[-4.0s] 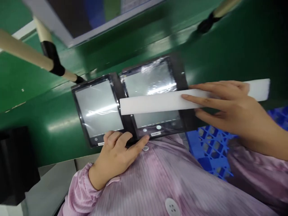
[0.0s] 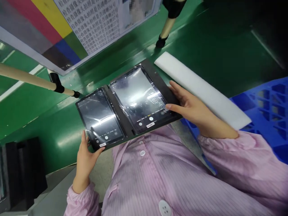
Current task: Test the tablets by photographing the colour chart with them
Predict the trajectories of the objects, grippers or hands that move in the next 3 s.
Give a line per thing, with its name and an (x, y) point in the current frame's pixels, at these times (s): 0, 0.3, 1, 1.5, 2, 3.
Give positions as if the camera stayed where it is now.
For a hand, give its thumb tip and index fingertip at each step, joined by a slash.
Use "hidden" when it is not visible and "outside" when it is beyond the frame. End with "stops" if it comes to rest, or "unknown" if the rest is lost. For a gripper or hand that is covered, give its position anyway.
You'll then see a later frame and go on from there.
black tablet in plastic film: (100, 120) (98, 121) (83, 128) (83, 108) (96, 100) (118, 140)
black tablet in plastic film: (140, 99) (143, 101) (155, 148) stops
black foam tray: (121, 112) (121, 113) (126, 161) stops
left hand: (103, 145)/(81, 130) (88, 140)/(81, 130) (68, 158)/(65, 141) (120, 160)/(32, 163) (128, 162)/(35, 165) (75, 178)/(71, 139)
right hand: (164, 104)/(170, 82) (169, 101)/(171, 83) (144, 173)/(120, 115) unknown

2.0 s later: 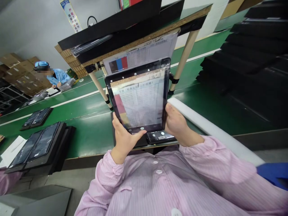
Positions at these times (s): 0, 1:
black tablet in plastic film: (140, 99) (143, 115)
left hand: (145, 129)/(113, 112) (122, 125)/(118, 116)
right hand: (163, 102)/(151, 104) (170, 101)/(167, 78)

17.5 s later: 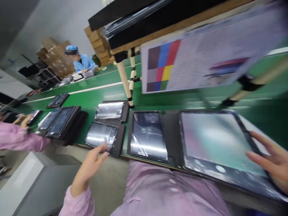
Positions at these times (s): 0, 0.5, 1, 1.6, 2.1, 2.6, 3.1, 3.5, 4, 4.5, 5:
black tablet in plastic film: hidden (192, 110) (191, 109) (182, 117) (201, 134) (209, 143) (199, 137) stops
left hand: (107, 151)/(107, 143) (194, 161)/(150, 124) (188, 153)/(148, 127) (155, 141)/(145, 122) (167, 134)/(159, 119) (191, 152)/(183, 134) (147, 135)/(148, 129) (151, 138)/(151, 132) (155, 140)/(157, 134) (102, 138)/(96, 134) (107, 148)/(101, 147)

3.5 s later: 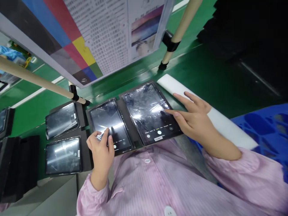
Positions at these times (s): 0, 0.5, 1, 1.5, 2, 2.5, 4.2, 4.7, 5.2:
white foam strip: (208, 112) (208, 112) (208, 112) (208, 112) (208, 112) (208, 112) hidden (177, 105) (232, 109)
black foam tray: (67, 136) (67, 136) (67, 136) (71, 134) (63, 161) (64, 181) (128, 125) stops
black tablet in plastic film: (63, 156) (63, 156) (63, 156) (65, 157) (47, 188) (36, 215) (105, 124) stops
black tablet in plastic film: (62, 120) (62, 120) (62, 120) (65, 120) (66, 140) (73, 151) (148, 108) stops
left hand: (109, 137)/(108, 129) (113, 136)/(114, 128) (61, 166)/(51, 164) (75, 167)/(72, 167) (65, 205)/(63, 199) outside (108, 156)/(110, 146) (106, 156)/(110, 146) (153, 143)/(160, 133)
right hand: (174, 112)/(164, 112) (172, 115)/(163, 111) (142, 132)/(134, 124) (93, 162)/(89, 156) (76, 131)/(77, 122) (78, 140)/(88, 140) unknown

